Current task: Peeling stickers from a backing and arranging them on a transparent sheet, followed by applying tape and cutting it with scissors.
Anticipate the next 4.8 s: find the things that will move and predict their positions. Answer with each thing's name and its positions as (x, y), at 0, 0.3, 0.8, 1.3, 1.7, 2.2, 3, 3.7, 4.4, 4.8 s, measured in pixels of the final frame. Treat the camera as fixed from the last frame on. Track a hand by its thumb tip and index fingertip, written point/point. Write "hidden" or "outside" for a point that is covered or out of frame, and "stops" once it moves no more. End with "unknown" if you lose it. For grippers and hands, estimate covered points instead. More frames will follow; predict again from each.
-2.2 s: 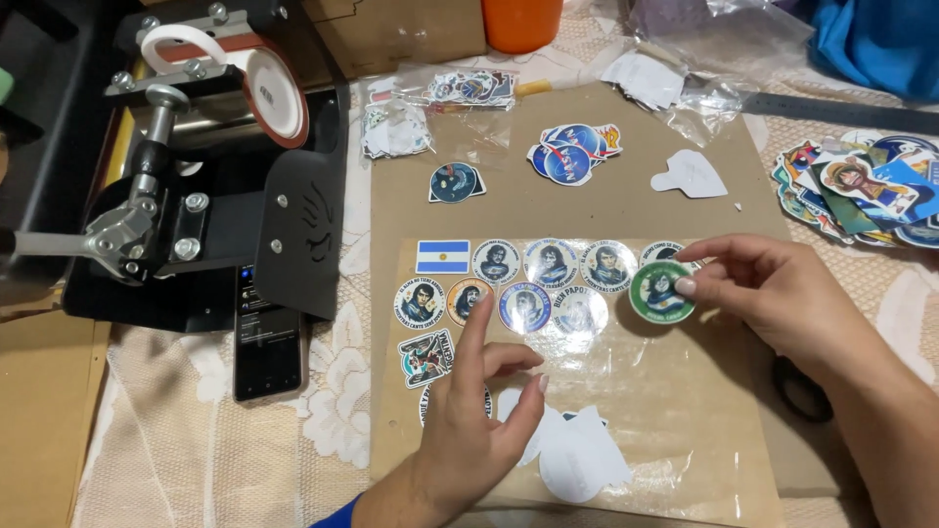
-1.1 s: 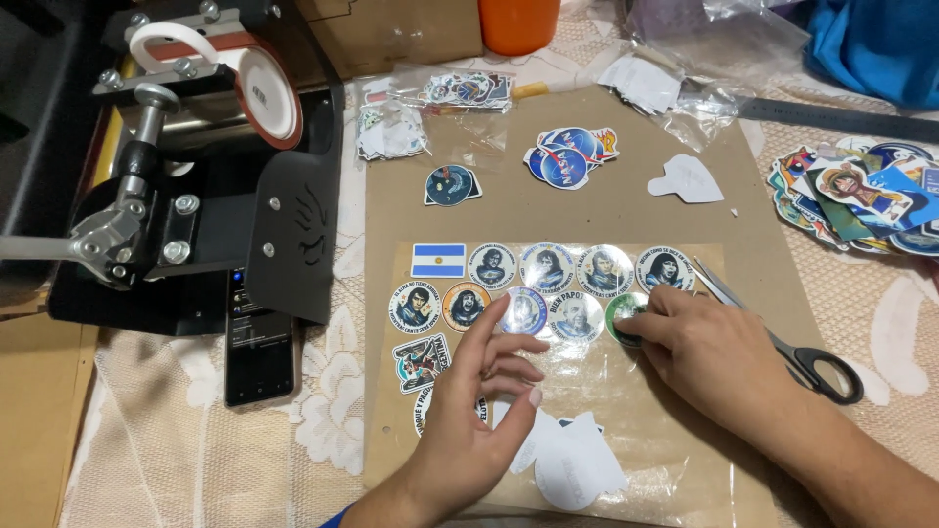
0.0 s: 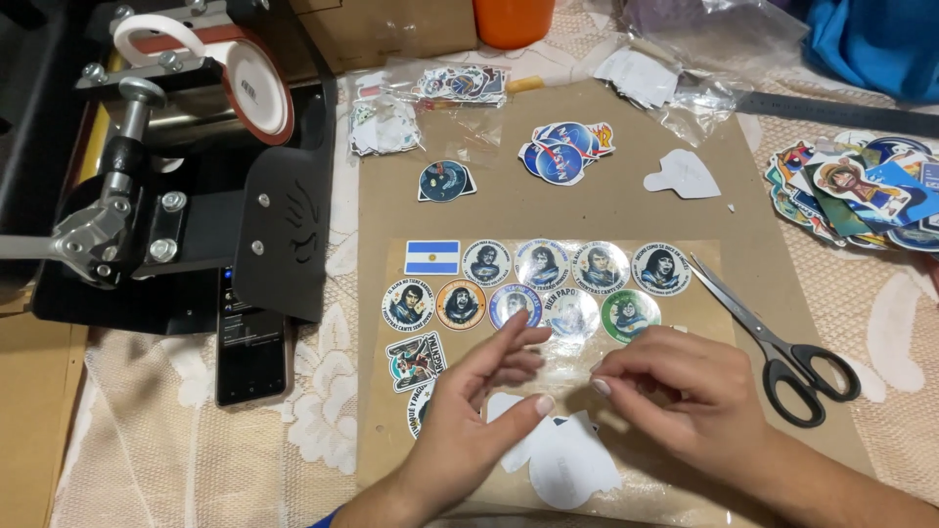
black-handled scissors: (769, 340) (769, 340) (766, 341) (812, 340) (620, 464) (579, 454) (560, 491) (810, 340) (779, 334) (779, 334)
red-rimmed round portrait sticker: (563, 471) (563, 471) (563, 471) (563, 471) (563, 471) (563, 471) (563, 471) (563, 471) (541, 467) (566, 461)
small piece of clear tape: (572, 393) (567, 393) (538, 366) (546, 375) (548, 384) (538, 383) hidden hidden hidden hidden
left hand: (550, 405)/(533, 315) (550, 395)/(549, 385) (524, 373)/(528, 351) (533, 378)/(536, 358) (535, 392)/(532, 371) (528, 392)/(525, 371) (521, 395)/(480, 293) (468, 351)/(427, 279) (477, 344)/(435, 269) (533, 378)/(501, 282)
right hand: (599, 379)/(601, 375) (596, 396)/(588, 372) (808, 372)/(795, 318) (842, 391)/(823, 324) (600, 527)/(628, 469) (550, 493)/(584, 456) outside/(594, 511) (836, 373)/(825, 336) (530, 508)/(543, 454) (584, 480)/(572, 450)

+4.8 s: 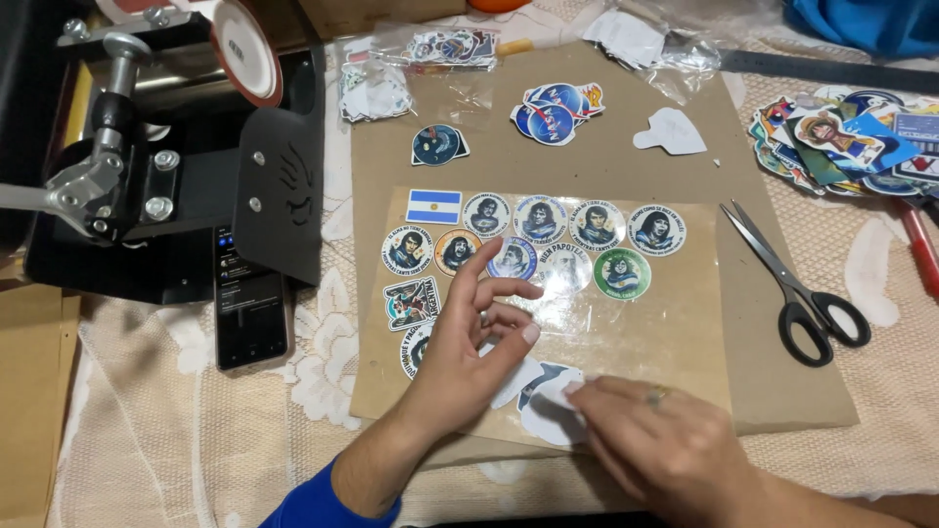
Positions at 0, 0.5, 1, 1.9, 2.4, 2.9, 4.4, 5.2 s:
red-rimmed round portrait sticker: (565, 409) (700, 278) (687, 289) (557, 353) (550, 390) (566, 365) (604, 300) (689, 282)
left hand: (531, 329)/(496, 241) (531, 330)/(501, 245) (530, 332)/(499, 247) (535, 345)/(480, 245) (552, 366)/(490, 259) (552, 457)/(578, 412) (539, 352)/(446, 259) (538, 353)/(459, 257)
right hand: (582, 426)/(570, 399) (723, 275)/(733, 254) (710, 293)/(713, 275) (615, 371)/(597, 357) (603, 410)/(584, 388) (637, 420)/(611, 392) (630, 301)/(619, 291) (701, 282)/(696, 271)

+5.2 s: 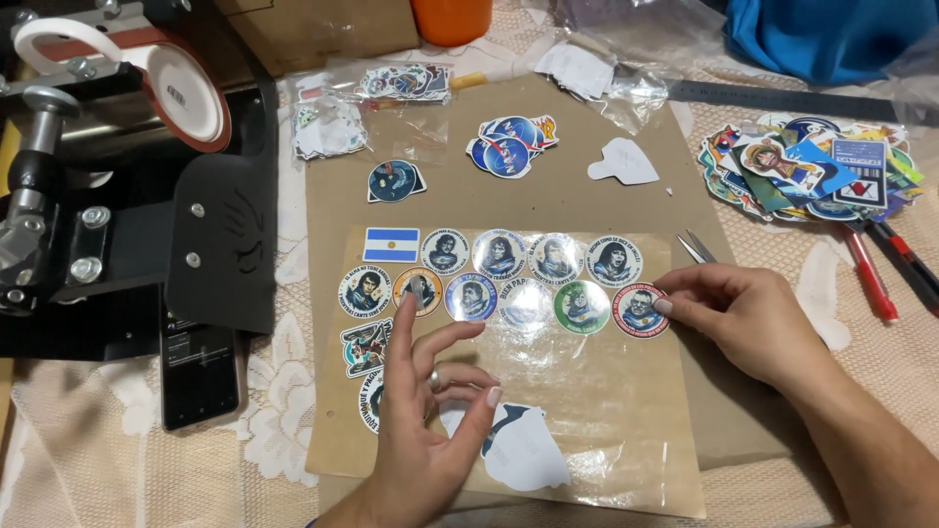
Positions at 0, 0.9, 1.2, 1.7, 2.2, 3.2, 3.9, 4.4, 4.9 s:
red-rimmed round portrait sticker: (641, 309) (632, 300) (632, 286) stops
squarish teal illustrated sticker: (367, 348) (367, 348) (367, 348) (367, 348) (389, 356) (452, 502) (457, 513) (455, 500) (459, 519)
left hand: (490, 394)/(406, 299) (527, 423)/(482, 307) (428, 364)/(342, 263) (353, 455)/(358, 374) (347, 464)/(362, 402) outside (438, 516)/outside (432, 488)/(376, 511) (442, 509)/outside
right hand: (657, 305)/(652, 293) (634, 339)/(614, 318) (629, 454)/(606, 373) (493, 401)/(483, 382) (419, 373)/(403, 331) (527, 473)/(521, 461) (515, 487)/(504, 476) (525, 460)/(511, 447) (517, 495)/(509, 485)

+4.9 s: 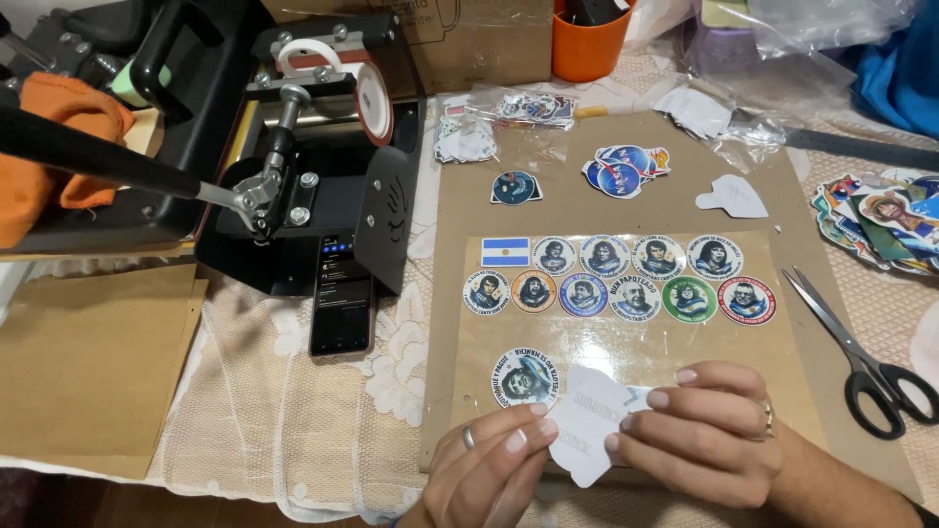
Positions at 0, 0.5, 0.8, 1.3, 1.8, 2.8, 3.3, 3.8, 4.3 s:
squarish teal illustrated sticker: (585, 424) (557, 428) (546, 412) (559, 381) (712, 348) stops
large white round portrait sticker: (525, 380) (525, 380) (525, 380) (525, 380) (522, 374) (515, 353) (532, 361) (540, 367) (551, 376)
left hand: (549, 441)/(523, 437) (523, 481)/(518, 464) (508, 409)/(472, 399) (523, 384)/(463, 307) (528, 411)/(475, 321) (495, 389)/(489, 355) (497, 367)/(443, 307) (528, 400)/(535, 378) (512, 425)/(518, 411)
right hand: (614, 445)/(608, 435) (568, 421)/(560, 345) (572, 384)/(565, 345) (590, 396)/(599, 357) (731, 364)/(746, 326) (533, 367)/(521, 317) (557, 362)/(549, 385) (568, 366)/(561, 396) (574, 367)/(561, 395)

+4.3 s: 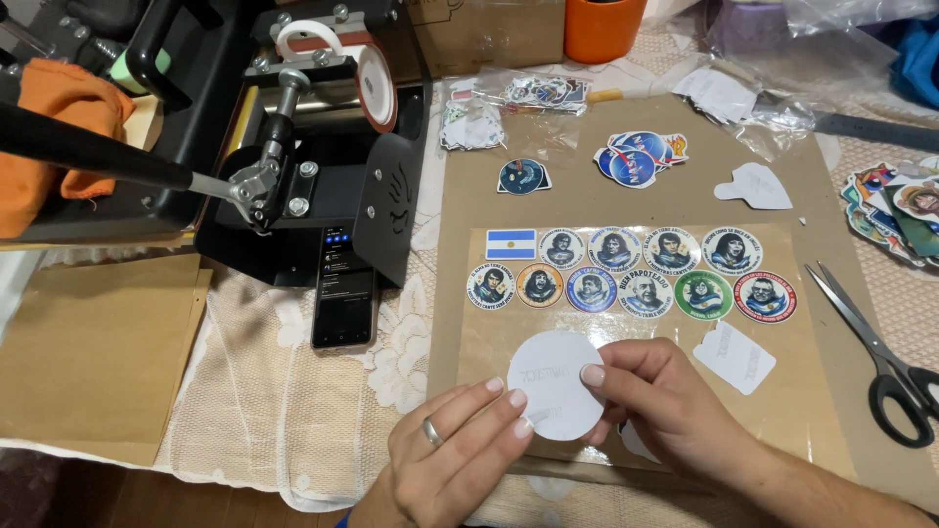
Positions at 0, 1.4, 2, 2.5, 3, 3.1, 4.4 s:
large white round portrait sticker: (558, 384) (554, 411) (510, 407) (498, 337) (490, 346) (487, 344) (505, 346)
left hand: (516, 439)/(521, 424) (503, 405)/(499, 386) (494, 404)/(464, 330) (474, 425)/(488, 399) (481, 421)/(480, 385) (475, 424)/(482, 373) (545, 422)/(513, 321)
right hand: (582, 373)/(569, 401) (564, 403)/(537, 411) (535, 404)/(535, 402) (521, 328)/(523, 318) (506, 334)/(508, 323) (507, 335)/(510, 325) (533, 352)/(542, 337)

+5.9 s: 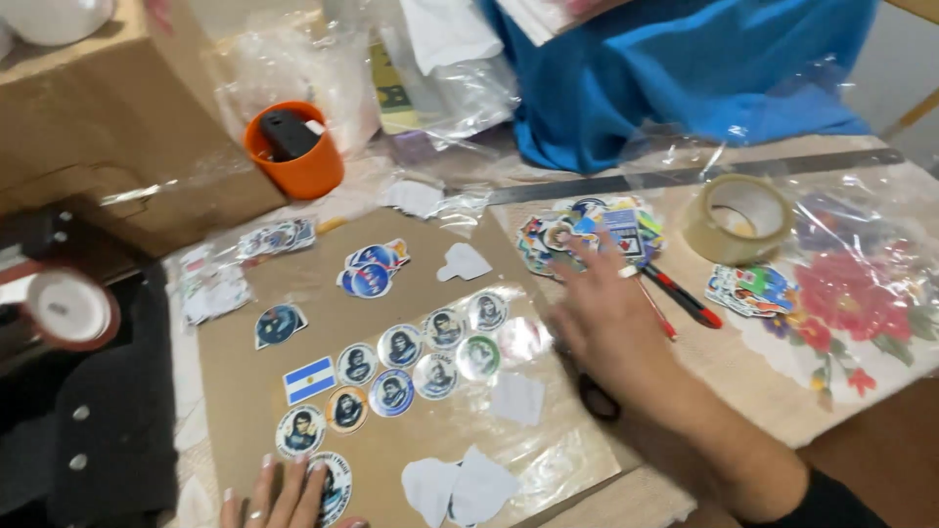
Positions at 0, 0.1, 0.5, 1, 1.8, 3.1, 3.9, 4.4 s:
roll of clear packing tape: (738, 220) (738, 220) (715, 195) (406, 426) (328, 487) (346, 461) stops
left hand: (357, 517)/(321, 465) (330, 514)/(311, 465) (327, 517)/(308, 479) (254, 503)/(269, 461) outside/(294, 479) (342, 508)/(337, 509) (340, 511)/(339, 504) (336, 517)/(340, 506)
right hand: (554, 319)/(551, 272) (625, 266)/(638, 213) (696, 243)/(701, 223) (468, 456)/(449, 439) (421, 492)/(406, 476) (407, 502)/(403, 477) (410, 495)/(408, 474) (409, 498)/(411, 474)

